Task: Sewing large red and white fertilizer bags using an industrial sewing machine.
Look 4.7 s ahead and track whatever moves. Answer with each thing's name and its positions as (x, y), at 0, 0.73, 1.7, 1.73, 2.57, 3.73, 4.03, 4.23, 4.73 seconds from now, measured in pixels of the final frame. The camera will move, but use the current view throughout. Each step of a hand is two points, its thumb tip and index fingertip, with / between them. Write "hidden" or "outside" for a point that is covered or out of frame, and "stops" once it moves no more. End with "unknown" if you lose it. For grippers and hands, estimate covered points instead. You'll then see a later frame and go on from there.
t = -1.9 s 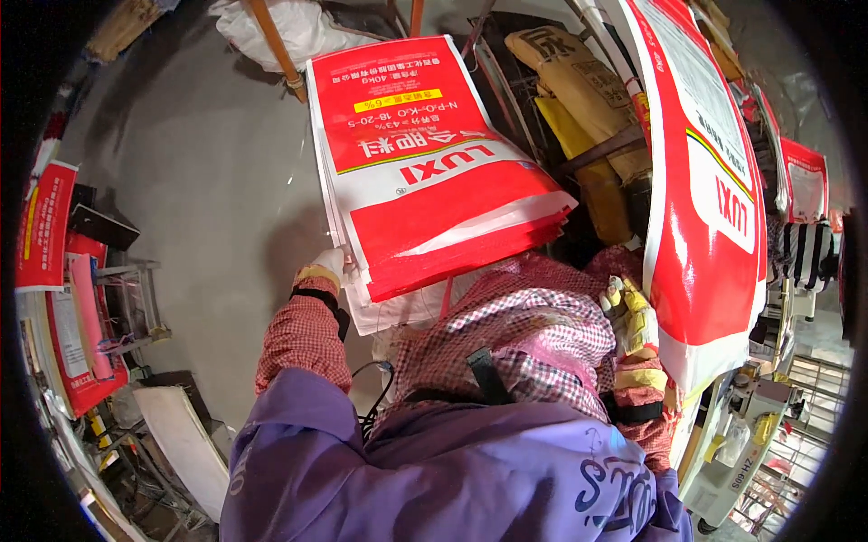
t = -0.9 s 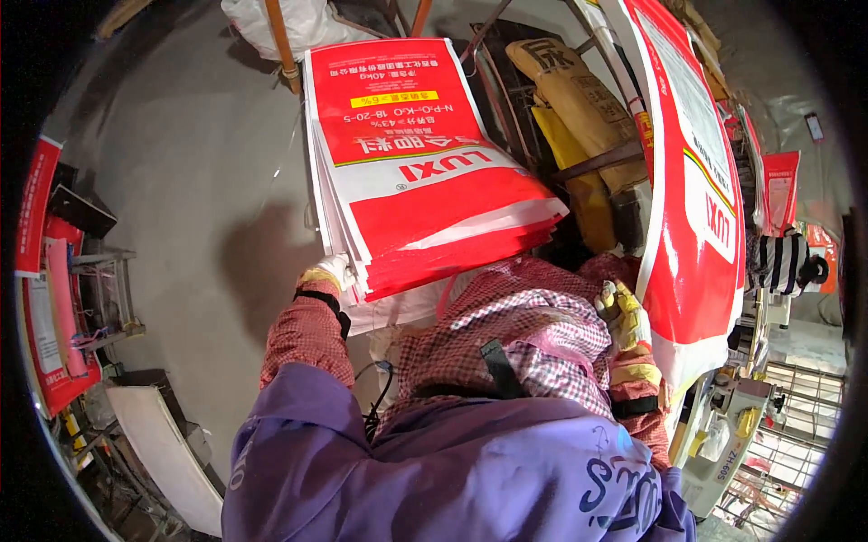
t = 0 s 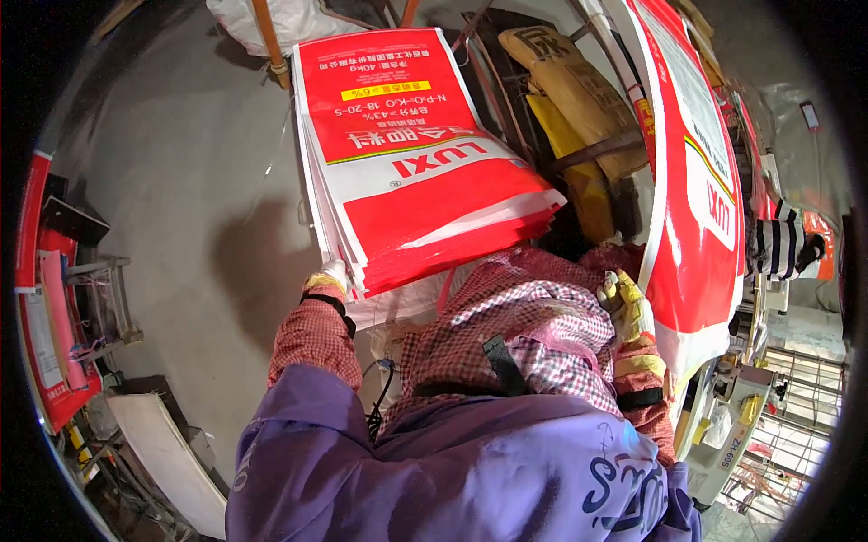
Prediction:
red and white LUXI fertilizer bag with clear liner: (694, 156) (694, 156) (694, 156) (694, 156) (694, 156) (694, 156) (694, 156) (756, 262) (755, 290)
left hand: (344, 270)/(342, 274) (341, 250)/(345, 249) (337, 278)/(334, 275) (339, 273)/(337, 270) (341, 264)/(346, 271) (325, 243)/(317, 236) (481, 107)/(479, 100) (666, 241)/(675, 241) (657, 314)/(665, 301)
right hand: (625, 280)/(619, 271) (625, 278)/(618, 270) (625, 280)/(619, 271) (626, 281)/(620, 272) (625, 283)/(621, 271) (629, 317)/(613, 302) (617, 329)/(605, 314) (606, 346)/(609, 334) (637, 317)/(628, 310)

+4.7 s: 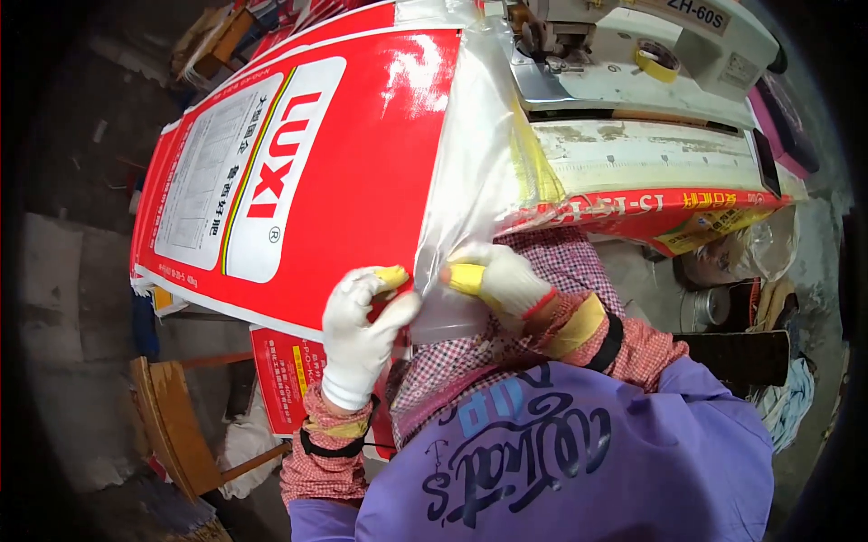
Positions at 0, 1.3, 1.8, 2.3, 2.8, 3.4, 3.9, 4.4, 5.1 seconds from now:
red and white LUXI fertilizer bag with clear liner: (278, 169) (271, 119) (264, 90) (267, 114) (267, 110) (282, 133) (267, 156) (282, 95) (345, 139)
left hand: (412, 298)/(397, 275) (413, 149)/(397, 133) (283, 112)/(274, 113) (213, 116)/(204, 114) (364, 266)/(368, 261) (378, 60)/(388, 57) outside unknown
right hand: (445, 271)/(440, 273) (388, 120)/(392, 117) (372, 153)/(383, 155) (400, 74)/(410, 57) (400, 32)/(401, 28) (316, 145)/(309, 125) (295, 232)/(281, 221) (422, 265)/(420, 260) (492, 141)/(501, 93)

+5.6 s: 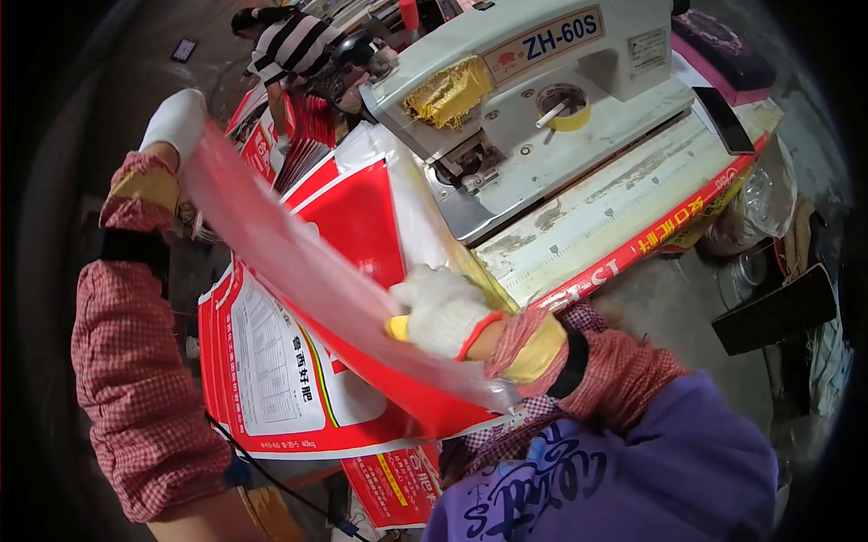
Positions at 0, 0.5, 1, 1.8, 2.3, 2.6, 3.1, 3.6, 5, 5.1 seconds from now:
red and white LUXI fertilizer bag with clear liner: (325, 350) (403, 358) (401, 355) (378, 294) (385, 243) (395, 310) (394, 302) (357, 279) (351, 265) (356, 279)
left hand: (204, 107)/(206, 113) (410, 176)/(413, 165) (426, 173)/(430, 163) (365, 109)/(366, 104) (547, 285)/(570, 240) (544, 335)/(566, 284) (481, 253)/(460, 276) (445, 476)/(439, 468) (451, 391)/(449, 386) (499, 422)/(494, 419)
right hand: (398, 316)/(408, 304) (567, 359)/(560, 352) (584, 356)/(579, 351) (491, 258)/(478, 238) (484, 220)/(481, 219) (473, 226)/(471, 227) (471, 231)/(467, 231) (465, 256)/(466, 248) (476, 274)/(466, 259) (473, 307)/(463, 294)

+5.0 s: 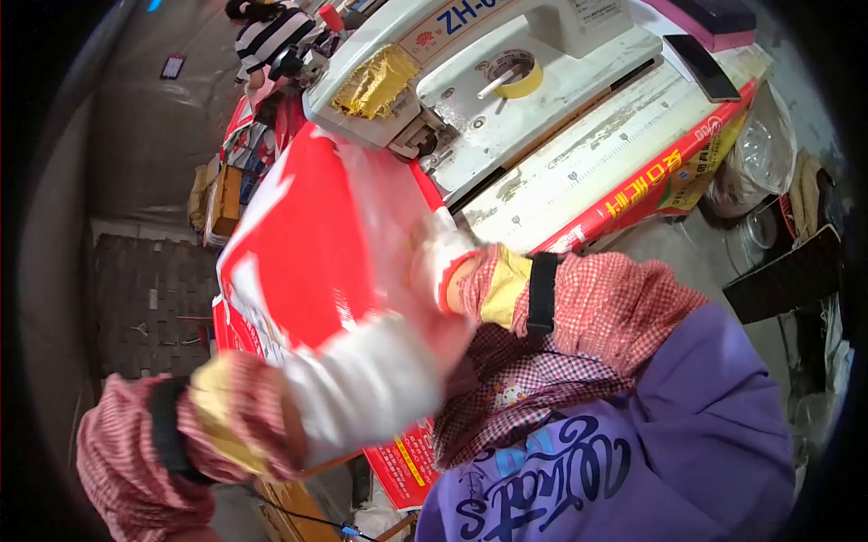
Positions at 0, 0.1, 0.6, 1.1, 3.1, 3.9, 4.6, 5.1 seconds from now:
red and white LUXI fertilizer bag with clear liner: (305, 264) (310, 276) (310, 278) (305, 285) (293, 256) (295, 288) (294, 291) (307, 279)
left hand: (395, 373)/(396, 368) (448, 403)/(444, 399) (476, 401)/(462, 385) (404, 429)/(394, 425) (417, 362)/(410, 345) (450, 365)/(444, 335) (476, 394)/(456, 380) (487, 386)/(479, 377)
right hand: (435, 256)/(426, 242) (434, 289)/(426, 277) (433, 212)/(444, 199) (437, 255)/(442, 244) (418, 286)/(414, 283) (414, 245)/(421, 241) (404, 187)/(402, 167) (443, 222)/(451, 219)

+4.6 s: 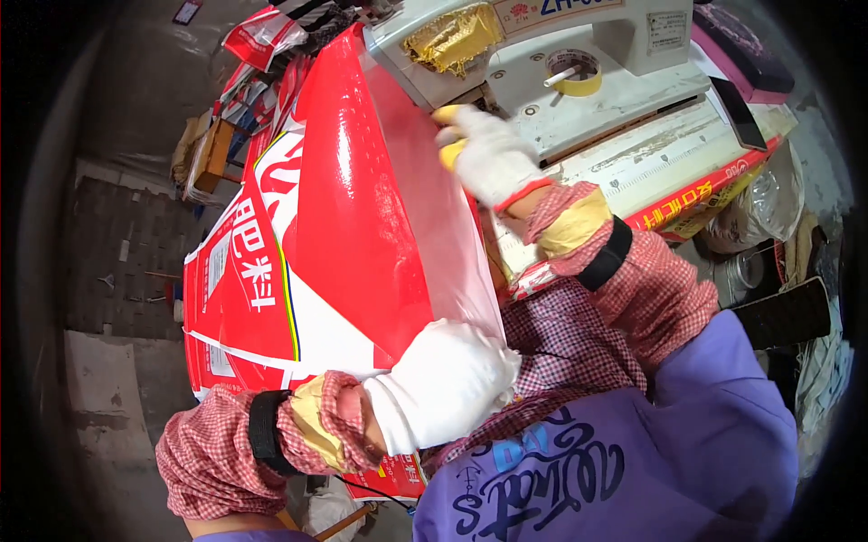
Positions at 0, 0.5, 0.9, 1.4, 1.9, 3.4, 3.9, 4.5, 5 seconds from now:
red and white LUXI fertilizer bag with clear liner: (305, 251) (322, 239) (324, 205) (317, 222) (276, 180) (260, 324) (277, 355) (283, 396) (282, 393)
left hand: (506, 392)/(485, 375) (520, 384)/(513, 373) (518, 329)/(525, 312) (506, 359)/(511, 348) (425, 155)/(425, 154) (272, 421)/(274, 414) (297, 458)/(305, 449) (368, 509)/(386, 492) (374, 500)/(381, 477)
right hand: (449, 157)/(447, 137) (476, 204)/(483, 202) (497, 167)/(513, 172) (447, 196)/(454, 192) (432, 183)/(425, 166) (92, 223)/(83, 228) (431, 220)/(418, 216) (404, 374)/(376, 373) (451, 344)/(431, 331)

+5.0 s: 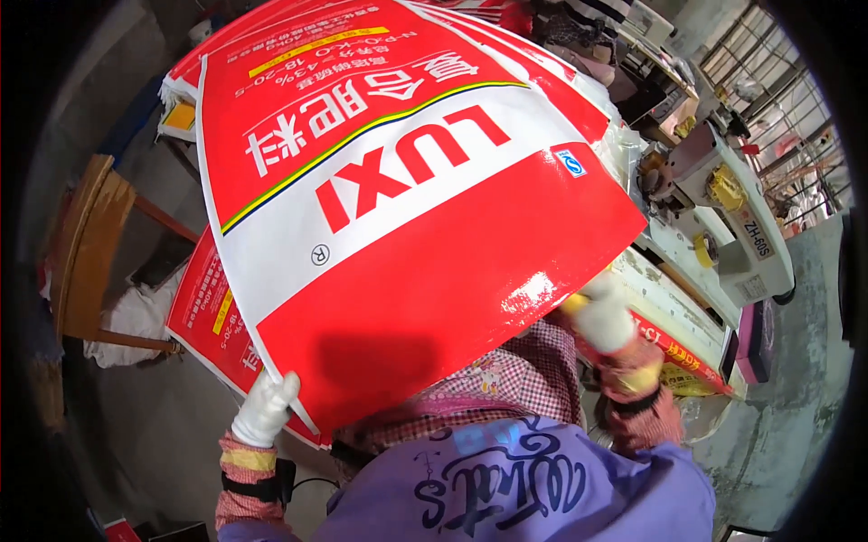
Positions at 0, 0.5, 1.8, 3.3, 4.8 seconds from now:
red and white LUXI fertilizer bag with clear liner: (393, 163) (311, 220) (265, 330) stops
red and white LUXI fertilizer bag with clear liner: (549, 84) (549, 84) (549, 84) (513, 95) (556, 115)
left hand: (294, 376)/(307, 352) (308, 394)/(319, 404) (282, 419)/(277, 419) (485, 295)/(493, 292) (692, 36)/(680, 26)
right hand: (559, 297)/(549, 273) (567, 249)/(582, 223) (572, 297)/(546, 284) (526, 119)/(525, 110) (450, 237)/(444, 212)

